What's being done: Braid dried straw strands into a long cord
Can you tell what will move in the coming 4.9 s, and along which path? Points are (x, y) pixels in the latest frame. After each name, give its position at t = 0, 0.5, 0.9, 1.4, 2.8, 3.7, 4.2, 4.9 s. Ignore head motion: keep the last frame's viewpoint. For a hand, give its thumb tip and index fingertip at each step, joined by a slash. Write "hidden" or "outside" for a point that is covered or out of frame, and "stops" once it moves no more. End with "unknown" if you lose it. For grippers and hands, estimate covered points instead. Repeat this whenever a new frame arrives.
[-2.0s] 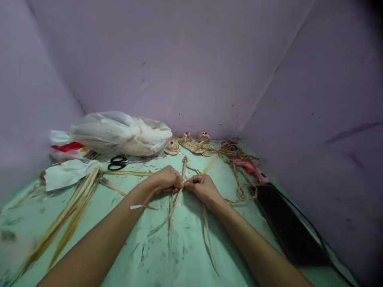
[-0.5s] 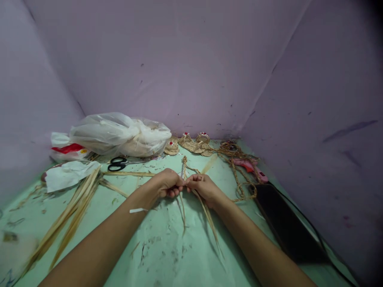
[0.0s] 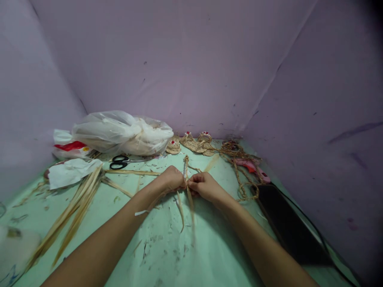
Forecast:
braided straw cord with loose ends: (186, 183) (187, 183) (189, 183) (188, 183) (188, 167) (189, 184) stops
left hand: (184, 187)/(184, 187) (186, 186)/(185, 187) (189, 185)/(185, 188) (189, 187)/(187, 189) (193, 190)/(192, 190) (191, 187)/(188, 191) stops
right hand: (188, 186)/(189, 190) (186, 184)/(191, 187) (188, 183)/(194, 183) (190, 183)/(194, 184) (191, 188)/(192, 188) (190, 188)/(191, 190) (196, 190)/(195, 187) (193, 191)/(195, 195)

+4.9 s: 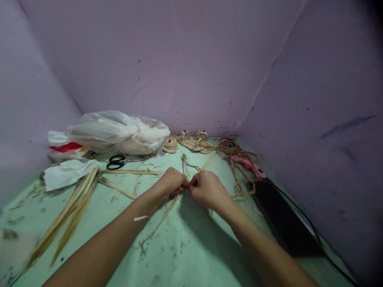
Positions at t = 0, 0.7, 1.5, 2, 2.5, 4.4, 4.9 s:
braided straw cord with loose ends: (187, 182) (185, 182) (184, 182) (185, 173) (184, 168) hidden (183, 184)
right hand: (190, 188)/(192, 192) (199, 177)/(197, 178) (187, 186)/(187, 191) (189, 188)/(189, 188) (190, 188)/(191, 189) (193, 182)/(193, 183) (187, 189)/(189, 191)

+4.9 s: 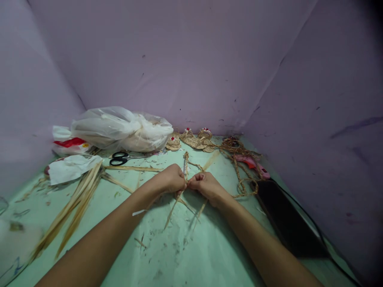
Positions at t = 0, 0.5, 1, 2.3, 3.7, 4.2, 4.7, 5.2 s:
braided straw cord with loose ends: (186, 182) (186, 171) (187, 185) stops
dried straw strand: (124, 187) (124, 187) (124, 187) (124, 187) (124, 187) (127, 192) (135, 203) (146, 216)
left hand: (182, 188)/(181, 192) (195, 196)/(193, 191) (185, 183)/(188, 186) (184, 189)/(180, 190) unknown

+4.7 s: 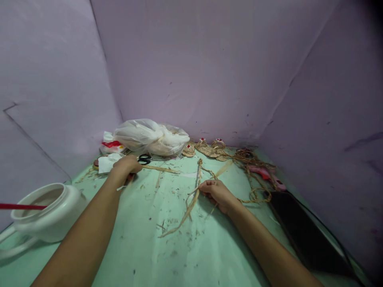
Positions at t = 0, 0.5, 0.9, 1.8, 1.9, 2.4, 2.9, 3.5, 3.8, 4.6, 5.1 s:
dried straw strand: (158, 194) (167, 204) (173, 212) (180, 230) (181, 230) (181, 230) (184, 228) (222, 233) (227, 229) hidden hidden
right hand: (199, 189)/(201, 191) (200, 187)/(202, 189) (200, 187)/(202, 190) (200, 187)/(202, 190) (200, 187)/(202, 190) (200, 187)/(202, 190) (199, 187)/(201, 190) (203, 189)/(203, 190) (202, 187)/(203, 191) (206, 190)/(207, 193) (200, 198)/(198, 199)

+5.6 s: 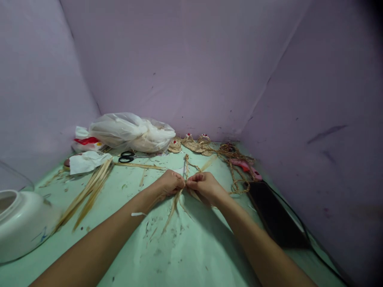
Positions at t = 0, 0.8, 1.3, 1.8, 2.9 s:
left hand: (184, 187)/(183, 188) (185, 190)/(187, 192) (180, 190)/(181, 194) (189, 194)/(187, 195) (186, 189)/(182, 187)
right hand: (189, 185)/(189, 187) (186, 188)/(190, 188) (187, 188)/(188, 192) (189, 187)/(190, 187) (189, 195)/(186, 196)

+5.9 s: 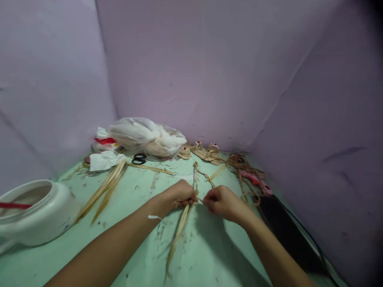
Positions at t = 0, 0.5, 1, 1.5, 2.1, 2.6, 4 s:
braided straw cord with loose ends: (196, 195) (195, 191) (193, 188) (188, 191) (189, 190) (189, 191) (188, 194)
dried straw strand: (151, 168) (151, 168) (159, 162) (218, 215) (214, 214) (219, 218) (214, 221)
right hand: (206, 205)/(208, 212) (156, 159)/(155, 162) (156, 160)/(159, 161) (207, 207)/(210, 206) (201, 202)/(196, 200) (201, 204)/(195, 202) (192, 198)/(192, 198)

